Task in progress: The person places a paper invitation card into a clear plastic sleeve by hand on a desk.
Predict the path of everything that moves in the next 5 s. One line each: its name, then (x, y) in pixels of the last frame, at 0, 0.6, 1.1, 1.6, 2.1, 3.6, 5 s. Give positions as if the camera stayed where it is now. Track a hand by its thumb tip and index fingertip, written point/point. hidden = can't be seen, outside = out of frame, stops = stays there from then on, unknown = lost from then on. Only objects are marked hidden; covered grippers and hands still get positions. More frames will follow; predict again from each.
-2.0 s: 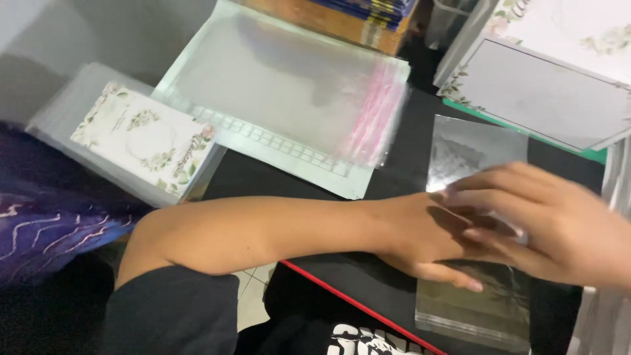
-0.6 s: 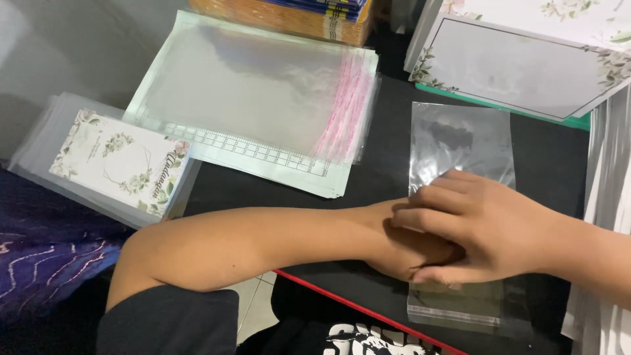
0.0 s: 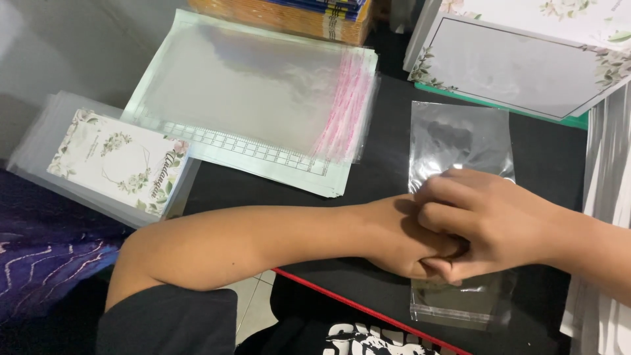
clear plastic sleeve: (461, 215) (461, 214) (461, 215) (414, 209) (422, 204) (423, 202) (415, 215)
left hand: (453, 269)/(430, 260) (448, 270)/(439, 262) (459, 281)/(439, 261) (452, 282)/(462, 249) (454, 256)/(459, 244) (440, 226)/(438, 173) (433, 217)/(445, 180)
right hand: (425, 262)/(438, 225) (426, 259)/(402, 209) (436, 266)/(443, 218) (442, 192)/(424, 154) (443, 200)/(422, 145) (454, 171)/(441, 130) (453, 171)/(442, 151)

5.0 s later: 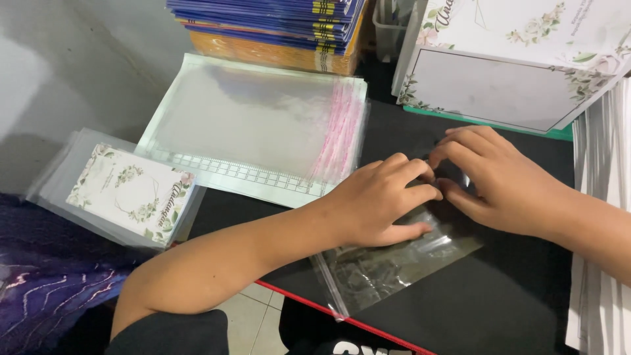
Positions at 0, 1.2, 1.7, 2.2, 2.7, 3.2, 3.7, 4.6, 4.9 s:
clear plastic sleeve: (409, 229) (448, 206) (448, 214) (454, 210) (461, 183) (464, 183) (465, 182) (466, 178) (466, 173)
left hand: (427, 230)/(435, 194) (428, 220)/(430, 167) (433, 239)/(426, 162) (397, 181)/(435, 165) (440, 239)/(450, 169) (434, 235)/(438, 169) (430, 227)/(440, 171) (419, 214)/(438, 182) (382, 198)/(394, 190)
right hand: (442, 185)/(430, 167) (479, 162)/(466, 148) (427, 222)/(426, 143) (437, 194)/(433, 160) (451, 173)/(443, 120) (425, 247)/(431, 143) (424, 237)/(431, 146) (431, 228)/(428, 145) (435, 218)/(420, 150)

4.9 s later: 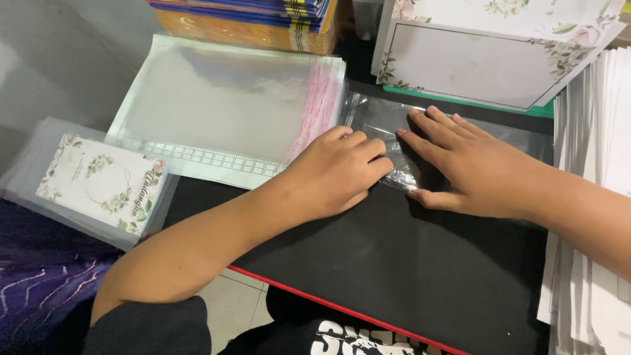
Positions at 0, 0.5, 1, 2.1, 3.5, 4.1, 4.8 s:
clear plastic sleeve: (444, 153) (422, 150) (397, 98) (387, 147) (423, 186) (417, 186) (423, 183)
floral invitation card: (503, 12) (503, 12) (503, 12) (503, 12) (503, 12) (514, 19) (569, 24)
left hand: (361, 181)/(372, 173) (392, 153)/(374, 184) (330, 110)/(332, 112) (389, 174)/(377, 128) (377, 176)/(380, 157) (420, 84)/outside (421, 24)/(459, 10)
right hand: (413, 200)/(398, 131) (424, 161)/(403, 138) (437, 152)/(406, 110) (406, 185)/(412, 142) (418, 181)/(406, 153) (417, 182)/(404, 156) (417, 178)/(401, 146)

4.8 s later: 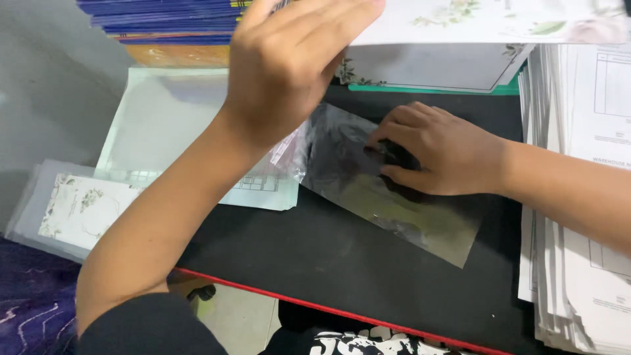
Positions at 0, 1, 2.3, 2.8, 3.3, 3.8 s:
floral invitation card: (473, 14) (376, 148) (385, 69) (373, 159) (368, 151) (372, 118)
left hand: (346, 29)/(378, 11) (363, 150)/(368, 143) (379, 215)/(416, 214) (352, 145)/(366, 141) (360, 191)/(364, 120) (356, 158)/(372, 131)
right hand: (386, 172)/(368, 142) (393, 130)/(368, 136) (408, 83)/(391, 89) (384, 145)/(383, 166) (383, 147)/(381, 151) (396, 115)/(384, 109)

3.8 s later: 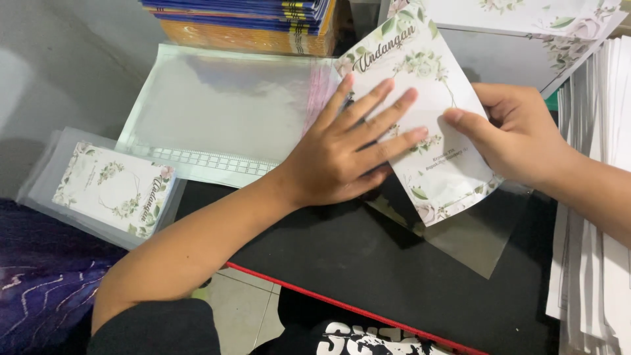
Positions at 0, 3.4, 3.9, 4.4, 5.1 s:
floral invitation card: (422, 116) (404, 182) (399, 182) (405, 182) (428, 153)
right hand: (445, 116)/(428, 109) (413, 171)/(436, 164) (418, 166)/(408, 151) (422, 163)/(413, 153) (435, 133)/(421, 123)

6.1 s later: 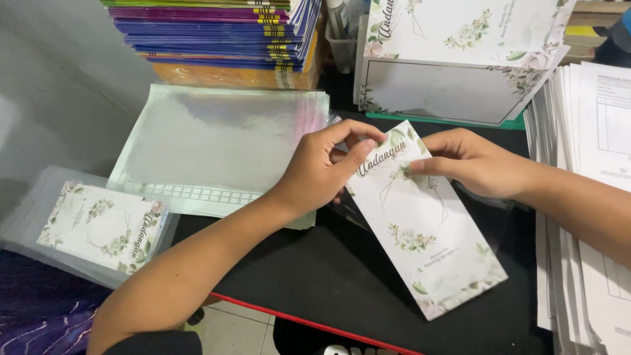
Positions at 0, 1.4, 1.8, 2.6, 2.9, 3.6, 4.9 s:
floral invitation card: (422, 217) (397, 137) (422, 99) (413, 120) (407, 127) (408, 116) (406, 127)
left hand: (369, 143)/(379, 135) (370, 153)/(373, 153) (391, 201)/(385, 173) (369, 155)/(363, 122) (369, 159)/(354, 115) (371, 163)/(369, 144) (388, 208)/(375, 190)
right hand: (415, 168)/(396, 179) (408, 162)/(393, 165) (423, 130)/(445, 157) (412, 147)/(409, 159) (412, 153)/(420, 171) (413, 148)/(416, 143) (401, 200)/(413, 86)

